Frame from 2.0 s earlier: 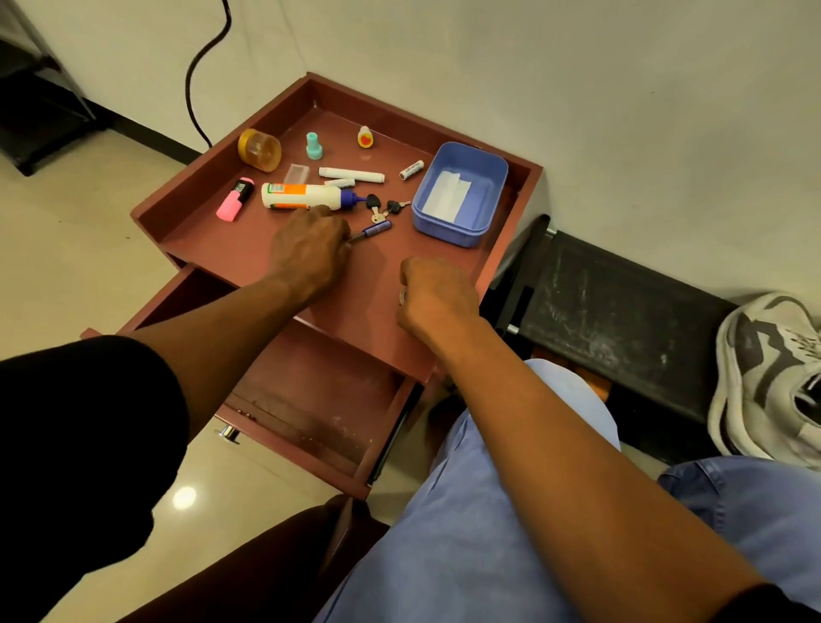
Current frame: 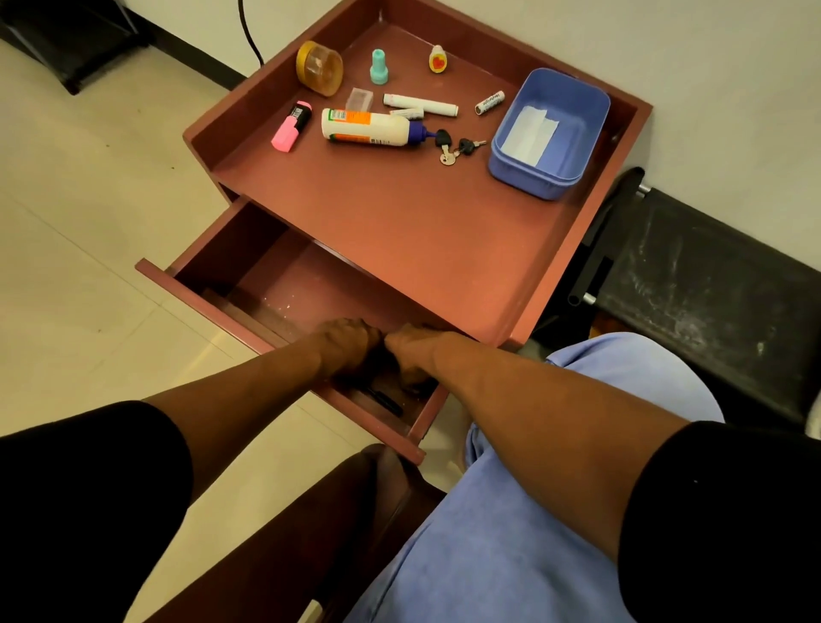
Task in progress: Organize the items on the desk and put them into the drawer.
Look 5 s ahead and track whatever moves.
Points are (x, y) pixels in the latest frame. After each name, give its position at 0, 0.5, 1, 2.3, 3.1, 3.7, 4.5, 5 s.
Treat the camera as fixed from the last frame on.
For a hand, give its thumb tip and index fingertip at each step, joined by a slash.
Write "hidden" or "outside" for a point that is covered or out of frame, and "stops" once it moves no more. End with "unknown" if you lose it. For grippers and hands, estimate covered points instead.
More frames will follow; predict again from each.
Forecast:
pink highlighter: (291, 126) (291, 126) (291, 126) (295, 124) (265, 291) (298, 296) (326, 309) (314, 322)
white glue bottle with blue cap: (373, 128) (373, 128) (373, 128) (365, 134) (346, 347) (353, 348) (349, 360) (348, 365)

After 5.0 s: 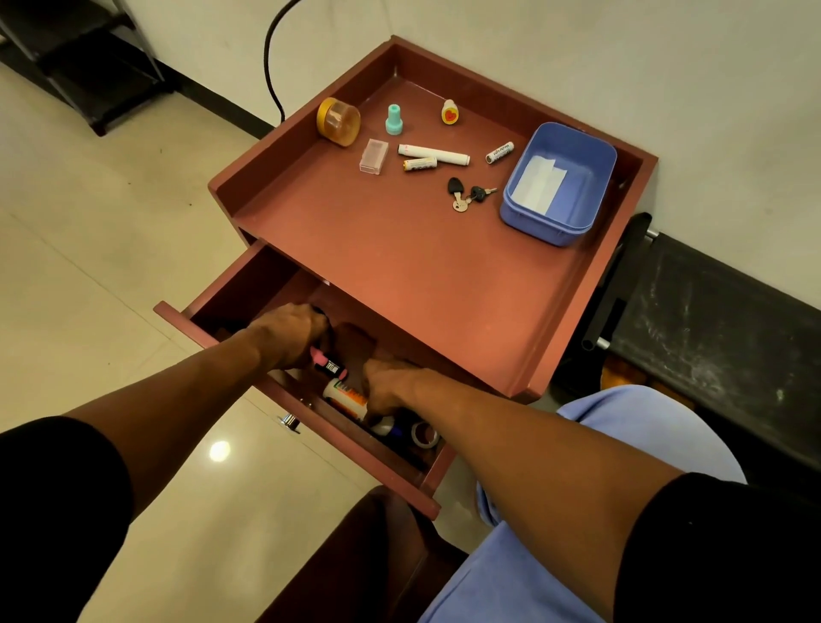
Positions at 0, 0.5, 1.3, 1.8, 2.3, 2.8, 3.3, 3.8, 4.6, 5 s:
pink highlighter: (326, 362) (306, 372) stops
small clear plastic case: (373, 157) (373, 157) (373, 157) (373, 157) (379, 151) (369, 160) (313, 317) (321, 347) (326, 368) (325, 368)
white marker: (434, 154) (434, 154) (434, 154) (434, 154) (432, 153) (435, 129) (371, 347) (372, 394) stops
left hand: (311, 358)/(329, 341) (299, 370)/(314, 364) (303, 343)/(324, 343) (379, 207)/(373, 196) (387, 155)/(372, 144) (377, 172)/(366, 147) (309, 335)/(313, 310) (307, 353)/(325, 334) (314, 365)/(326, 356) (313, 360)/(335, 353)
right hand: (365, 421)/(371, 394) (367, 423)/(368, 389) (352, 392)/(354, 377) (427, 212)/(417, 203) (461, 149)/(455, 144) (458, 148)/(456, 123) (414, 371)/(406, 351) (389, 414)/(387, 387) (383, 402)/(381, 370) (381, 401)/(380, 377)

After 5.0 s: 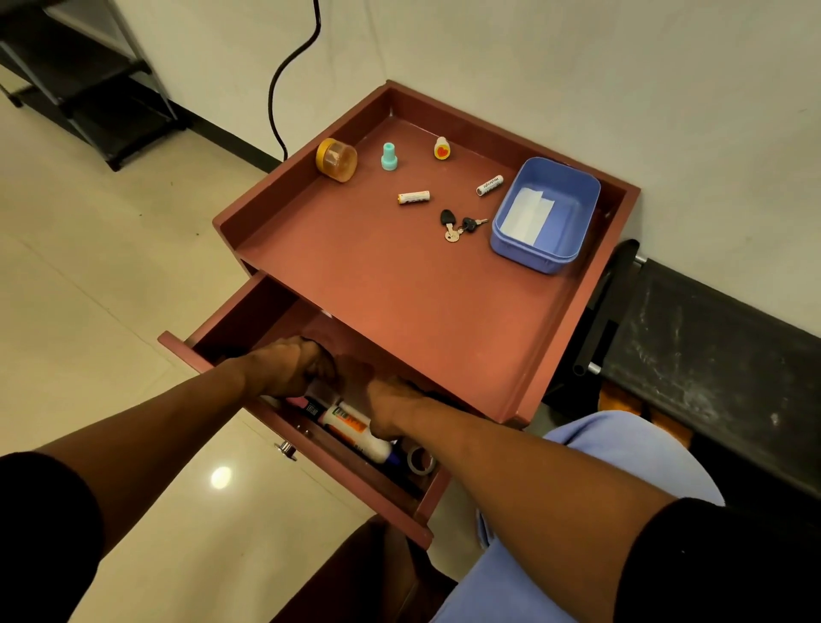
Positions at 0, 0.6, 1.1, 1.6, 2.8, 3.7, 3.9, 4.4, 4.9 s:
white battery: (413, 197) (413, 197) (415, 195) (414, 196) (317, 367) (339, 387) stops
white battery: (489, 185) (489, 185) (484, 185) (478, 184) (367, 398) (356, 401) stops
left hand: (310, 386)/(332, 378) (373, 298)/(378, 304) (402, 201)/(405, 182) (401, 194)/(404, 189) (302, 365)/(317, 352) (327, 378)/(339, 374) (317, 372)/(335, 364) (351, 351)/(368, 353) (443, 231)/(436, 213)
right hand: (377, 427)/(376, 402) (382, 354)/(377, 354) (490, 188)/(477, 168) (485, 182)/(483, 178) (371, 403)/(370, 386) (363, 400)/(355, 393) (373, 409)/(374, 393) (370, 370)/(350, 360) (456, 216)/(457, 203)

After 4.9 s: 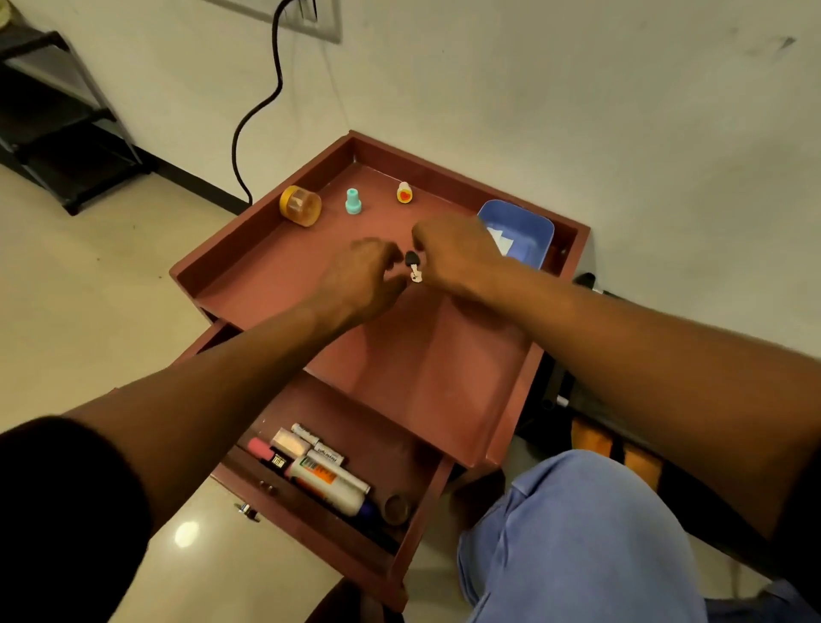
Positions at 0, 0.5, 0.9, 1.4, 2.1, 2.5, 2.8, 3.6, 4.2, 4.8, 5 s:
black-headed key: (412, 261) (397, 253) (385, 247) (352, 324) (346, 405) (344, 443) (344, 437) hidden hidden (363, 471) (363, 471)
black-headed key: hidden hidden hidden (372, 326) hidden hidden hidden hidden hidden (389, 484) (389, 484)
left hand: (406, 273)/(399, 256) (402, 257)/(393, 260) (385, 258)/(390, 252) (352, 321)/(355, 320) (337, 445)/(344, 441) (326, 436)/(338, 433) (321, 434)/(335, 429) (355, 467)/(363, 445) (341, 461)/(358, 443) (357, 349)/(376, 338) (373, 332)/(374, 281)
right hand: (417, 259)/(418, 246) (423, 258)/(421, 247) (416, 250)/(413, 251) (373, 342)/(379, 328) (378, 483)/(377, 473) (369, 450)/(364, 439) (373, 457)/(365, 453) (383, 424)/(383, 446) (380, 480)/(384, 473) (377, 374)/(366, 368) (400, 320)/(392, 300)

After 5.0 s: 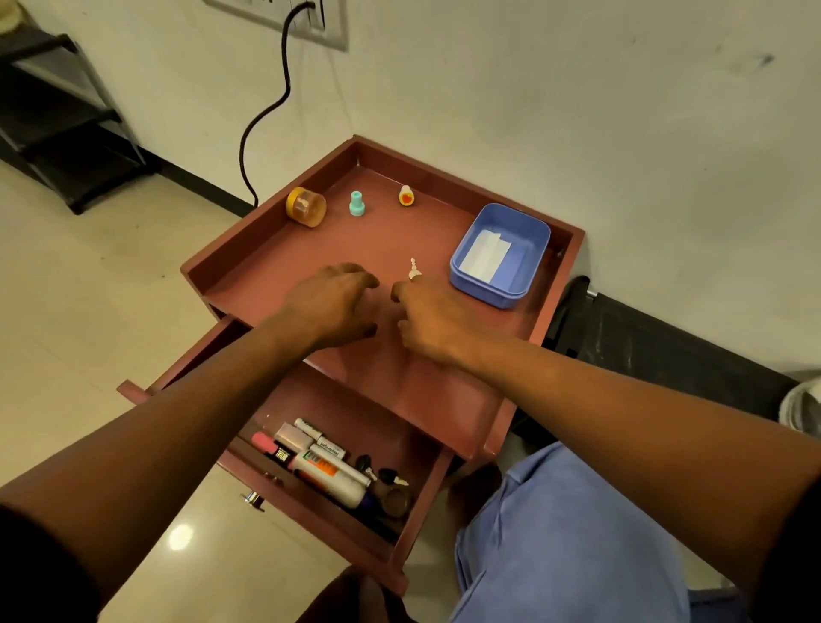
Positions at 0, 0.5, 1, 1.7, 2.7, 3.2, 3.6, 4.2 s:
silver key: (414, 270) hidden hidden (345, 441) (375, 458) (380, 457) stops
left hand: (377, 329)/(377, 280) (376, 331)/(362, 281) (379, 332)/(363, 278) (331, 345)/(302, 285) (311, 438)/(310, 425) (297, 418)/(309, 409) (321, 308)/(327, 298) (355, 207)/(364, 190)
right hand: (402, 317)/(394, 299) (405, 290)/(401, 290) (396, 300)/(404, 261) (353, 441)/(337, 439) (369, 425)/(376, 429) (361, 474)/(357, 457) (364, 327)/(357, 309) (398, 205)/(399, 183)

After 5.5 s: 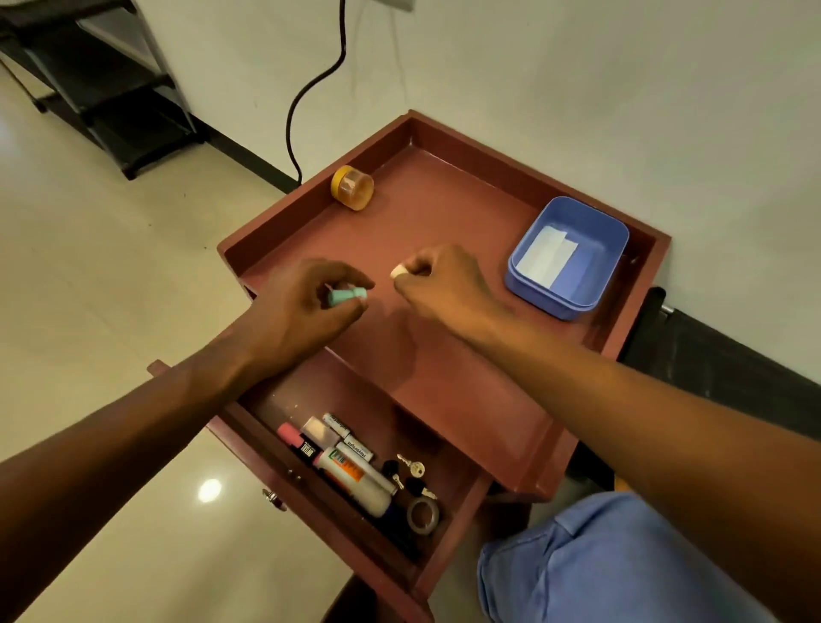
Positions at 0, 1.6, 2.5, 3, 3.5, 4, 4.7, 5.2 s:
small teal stamp: (345, 297) (305, 404) (309, 402) (311, 384) (314, 387) (310, 406) stops
tiny white bottle with orange label: (402, 272) (338, 413) stops
left hand: (368, 297)/(373, 284) (296, 412)/(302, 386) (301, 421)/(310, 404) (308, 404)/(314, 376) (316, 396)/(311, 369) (306, 408)/(313, 393) (296, 389)/(315, 377) (362, 282)/(373, 245)
right hand: (398, 275)/(403, 284) (350, 446)/(351, 390) (355, 443)/(352, 412) (358, 443)/(354, 411) (360, 441)/(354, 410) (359, 439)/(362, 408) (316, 470)/(330, 462) (393, 319)/(399, 282)

